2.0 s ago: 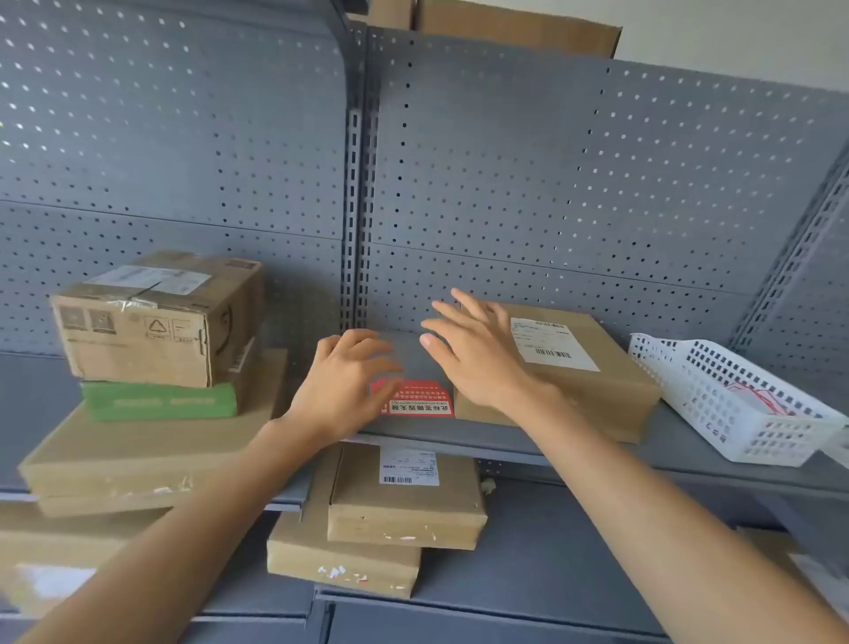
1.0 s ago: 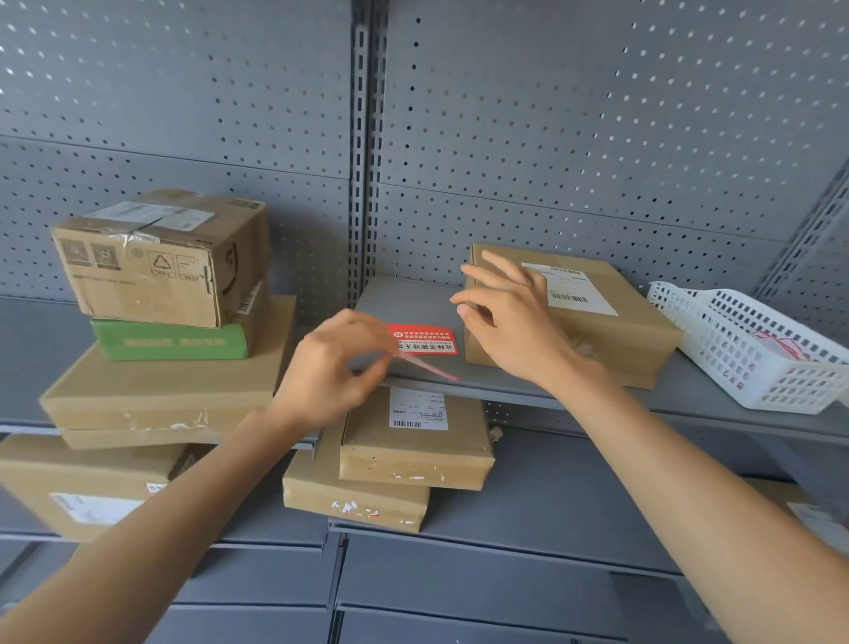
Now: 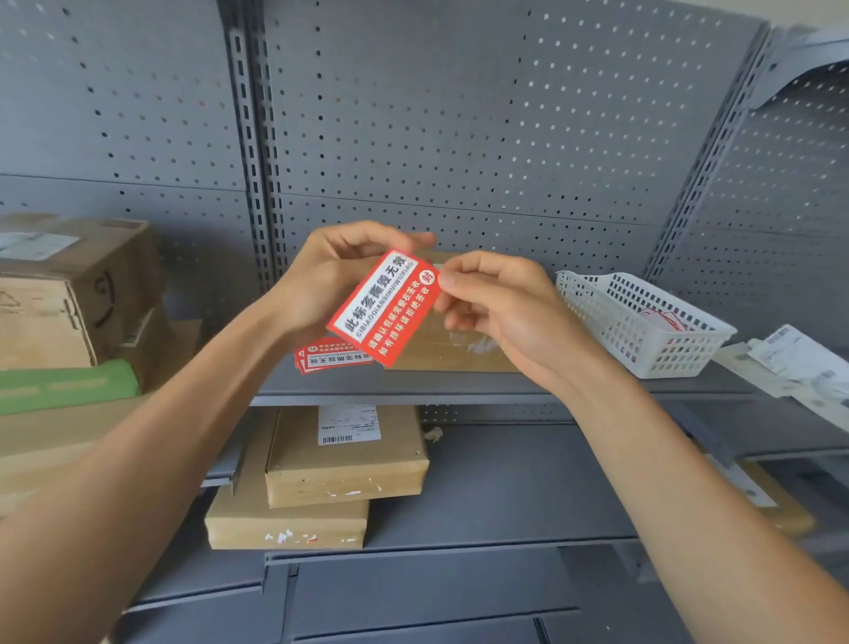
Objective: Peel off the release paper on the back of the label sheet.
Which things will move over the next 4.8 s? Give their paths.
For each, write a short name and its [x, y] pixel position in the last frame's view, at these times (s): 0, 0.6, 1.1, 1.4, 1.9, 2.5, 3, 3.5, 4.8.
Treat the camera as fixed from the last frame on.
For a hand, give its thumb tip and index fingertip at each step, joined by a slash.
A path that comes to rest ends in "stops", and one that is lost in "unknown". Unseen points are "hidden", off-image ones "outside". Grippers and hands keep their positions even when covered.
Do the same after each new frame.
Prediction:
red and white label: [385, 307] [429, 221] [438, 230] [463, 217] [504, 232] [495, 257] [497, 223] [461, 187] [530, 205]
red-edged white release paper: hidden hidden hidden hidden hidden hidden hidden [501, 204] [696, 262]
left hand: [395, 261]/[417, 246] [389, 223]/[398, 242] [398, 232]/[408, 254] [420, 229]/[394, 204] [488, 240]/[497, 236] [496, 227]/[507, 227] [483, 218]/[488, 225] [420, 190]/[437, 199] [501, 211]/[507, 209]
right hand: [442, 281]/[439, 288] [479, 254]/[475, 257] [484, 263]/[474, 270] [505, 257]/[495, 258] [503, 246]/[495, 248] [511, 234]/[502, 239] [501, 232]/[499, 231] [529, 238]/[525, 237] [713, 283]/[699, 282]

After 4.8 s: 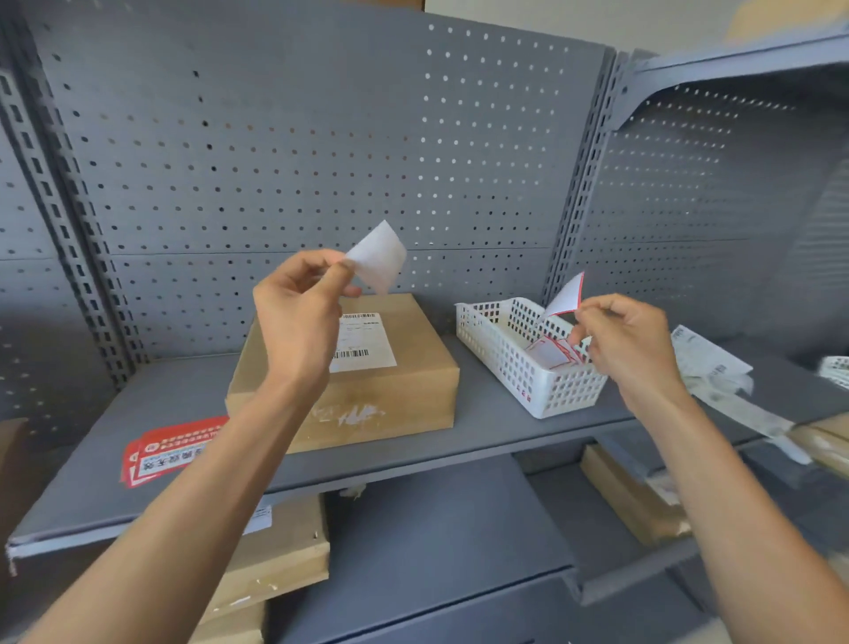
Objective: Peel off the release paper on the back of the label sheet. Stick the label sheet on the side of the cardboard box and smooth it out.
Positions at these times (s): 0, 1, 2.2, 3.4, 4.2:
red and white label: [377, 258] [410, 291] [383, 347] [348, 427] [346, 420]
red-edged white release paper: [566, 296] [555, 357] hidden hidden hidden
left hand: [345, 267]/[349, 266] [382, 297]/[388, 301] [332, 347]/[319, 329] [301, 422]/[307, 432] [301, 410]/[306, 424]
right hand: [585, 318]/[571, 318] [529, 300]/[535, 325] [431, 337]/[432, 349] [385, 411]/[390, 426] [382, 406]/[388, 422]

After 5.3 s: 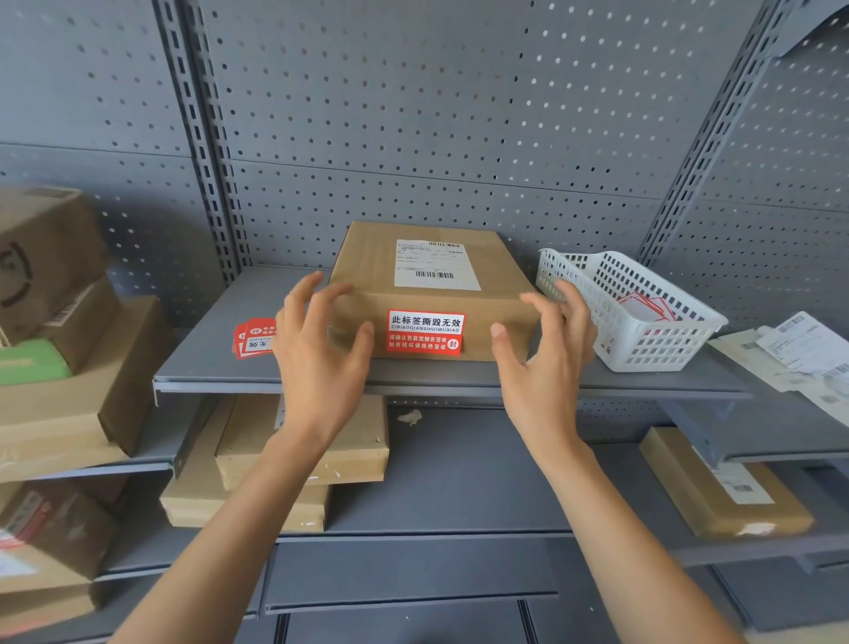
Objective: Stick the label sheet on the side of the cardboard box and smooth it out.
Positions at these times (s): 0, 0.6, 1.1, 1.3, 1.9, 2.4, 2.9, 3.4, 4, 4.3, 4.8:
red and white label: [426, 333] [437, 301] [446, 257] [449, 259] [455, 250] [460, 256] [461, 269] [451, 282] [454, 277] stops
flat cardboard box with shipping label: [430, 289] [428, 279] [444, 256] [446, 258] [454, 254] [461, 259] [458, 266] [453, 279] [457, 277] stops
left hand: [366, 326]/[352, 291] [395, 312]/[370, 255] [422, 267]/[362, 194] [422, 273]/[367, 196] [422, 277]/[372, 195] [393, 266]/[363, 188] [435, 228]/[357, 200] [388, 234]/[349, 219] [397, 252]/[354, 205] [432, 271]/[355, 202] [419, 275]/[369, 207]
right hand: [502, 326]/[523, 301] [480, 292]/[519, 251] [455, 268]/[541, 202] [461, 274]/[544, 205] [477, 273]/[539, 192] [515, 255]/[554, 195] [481, 230]/[540, 217] [519, 249]/[528, 228] [511, 256]/[527, 223] [475, 264]/[530, 215] [474, 271]/[525, 212]

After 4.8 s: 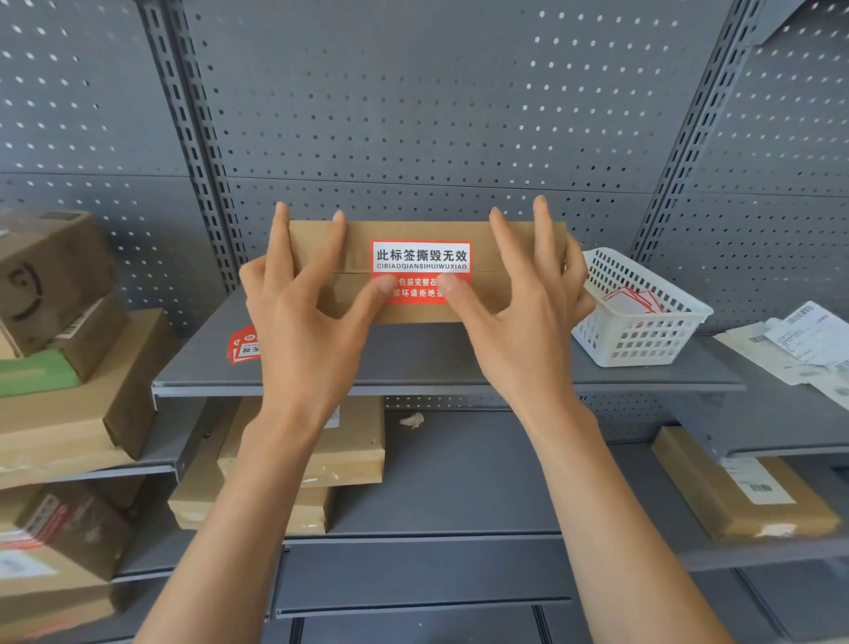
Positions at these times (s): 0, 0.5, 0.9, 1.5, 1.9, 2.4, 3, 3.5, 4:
red and white label: [421, 272] [414, 269] [413, 276] [408, 291] [408, 296] [404, 307] [409, 317] [403, 339] [404, 349]
flat cardboard box with shipping label: [421, 271] [416, 267] [413, 275] [410, 289] [407, 292] [398, 300] [406, 302] stops
left hand: [387, 275]/[338, 213] [362, 289]/[332, 222] [406, 299]/[340, 222] [379, 281]/[313, 230] [322, 286]/[310, 235] [392, 268]/[321, 253] [324, 291]/[323, 269] [342, 316]/[338, 295] [336, 327]/[341, 308]
right hand: [441, 269]/[491, 211] [476, 285]/[489, 218] [408, 293]/[478, 210] [428, 279]/[473, 233] [482, 287]/[478, 242] [407, 272]/[469, 255] [480, 293]/[477, 263] [486, 328]/[467, 301] [460, 335]/[461, 314]

